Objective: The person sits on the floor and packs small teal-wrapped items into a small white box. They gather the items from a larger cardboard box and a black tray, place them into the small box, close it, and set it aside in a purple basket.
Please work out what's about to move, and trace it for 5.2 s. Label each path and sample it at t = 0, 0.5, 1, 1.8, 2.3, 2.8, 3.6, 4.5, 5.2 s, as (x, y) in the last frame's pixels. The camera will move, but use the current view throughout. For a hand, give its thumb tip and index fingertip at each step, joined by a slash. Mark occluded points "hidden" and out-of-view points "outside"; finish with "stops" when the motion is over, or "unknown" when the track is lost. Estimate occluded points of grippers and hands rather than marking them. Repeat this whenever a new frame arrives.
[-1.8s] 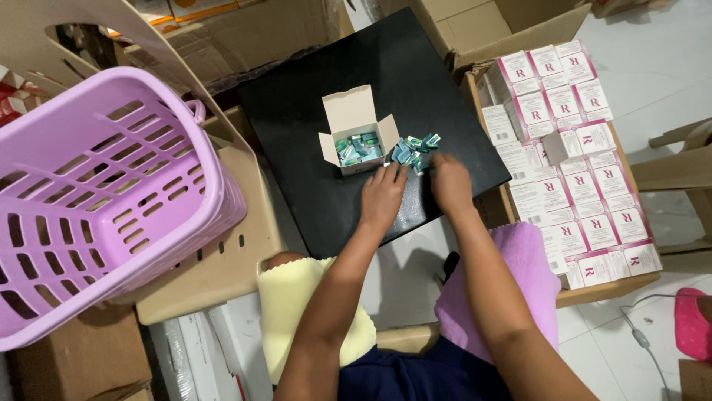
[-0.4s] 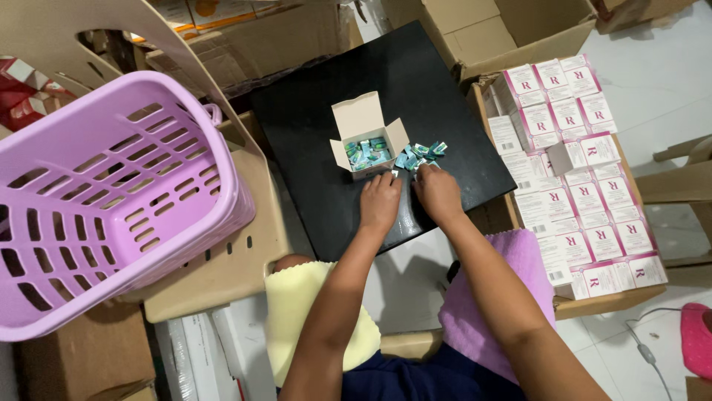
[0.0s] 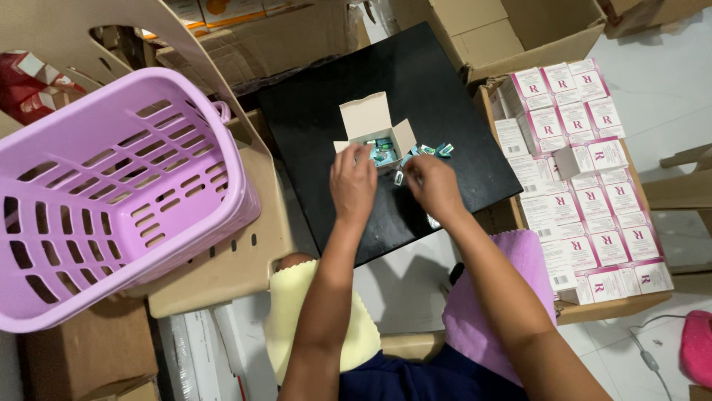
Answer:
left hand: (372, 162)/(372, 148) (400, 189)/(400, 185) (381, 164)/(380, 155) (412, 187)/(413, 181) (412, 190)/(413, 186) (396, 165)/(402, 157) (403, 202)/(405, 202) (410, 181)/(411, 176) (426, 177)/(427, 158)
right hand: (408, 175)/(409, 169) (439, 170)/(437, 158) (412, 176)/(416, 161) (425, 177)/(425, 178) (421, 153)/(424, 144) (428, 176)/(428, 170) (414, 157)/(412, 152) (433, 136)/(433, 127) (440, 166)/(436, 157)

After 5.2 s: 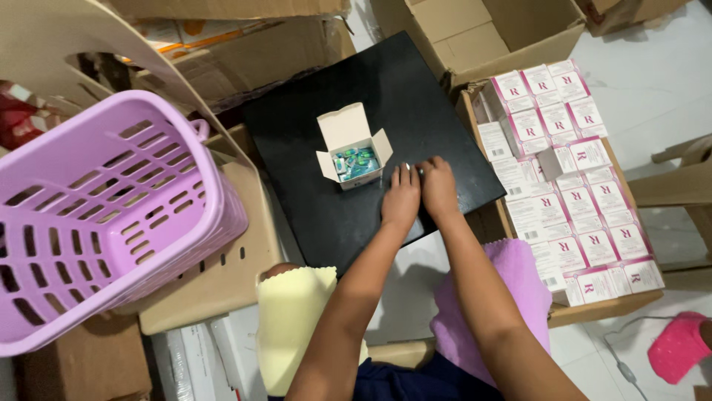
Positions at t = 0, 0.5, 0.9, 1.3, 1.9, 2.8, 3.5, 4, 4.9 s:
bunch of small teal packets: (416, 169) (363, 202) (363, 202) (363, 202) (357, 209) (289, 183) stops
left hand: (410, 185)/(410, 166) (348, 212)/(349, 196) (352, 173)/(351, 161) (360, 202)/(357, 194) (366, 211)/(365, 203) (353, 206)/(353, 207) (351, 197)/(353, 195) (365, 201)/(366, 200) (332, 173)/(323, 159)
right hand: (423, 174)/(419, 165) (378, 188)/(378, 186) (391, 169)/(387, 162) (384, 197)/(378, 185) (367, 169)/(364, 157) (374, 182)/(369, 171) (378, 197)/(377, 197) (376, 165)/(374, 155) (367, 165)/(372, 154)

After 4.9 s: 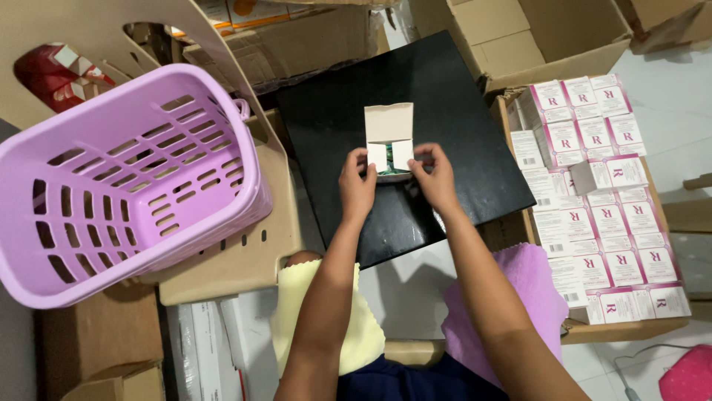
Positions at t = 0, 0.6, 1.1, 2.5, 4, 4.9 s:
small white and blue medicine box: (389, 154) (390, 161) (395, 156) (211, 189) outside outside
purple plastic basket: (136, 185) (136, 185) (136, 185) (136, 185) (136, 185) (230, 167)
left hand: (374, 165)/(366, 149) (365, 160)/(373, 147) (384, 166)/(378, 146) (231, 222)/(170, 205) outside (237, 262)/(237, 245)
right hand: (409, 160)/(415, 149) (410, 167)/(407, 154) (410, 160)/(412, 155) (278, 196)/(269, 167) (183, 329)/(154, 322) (333, 227)/(315, 221)

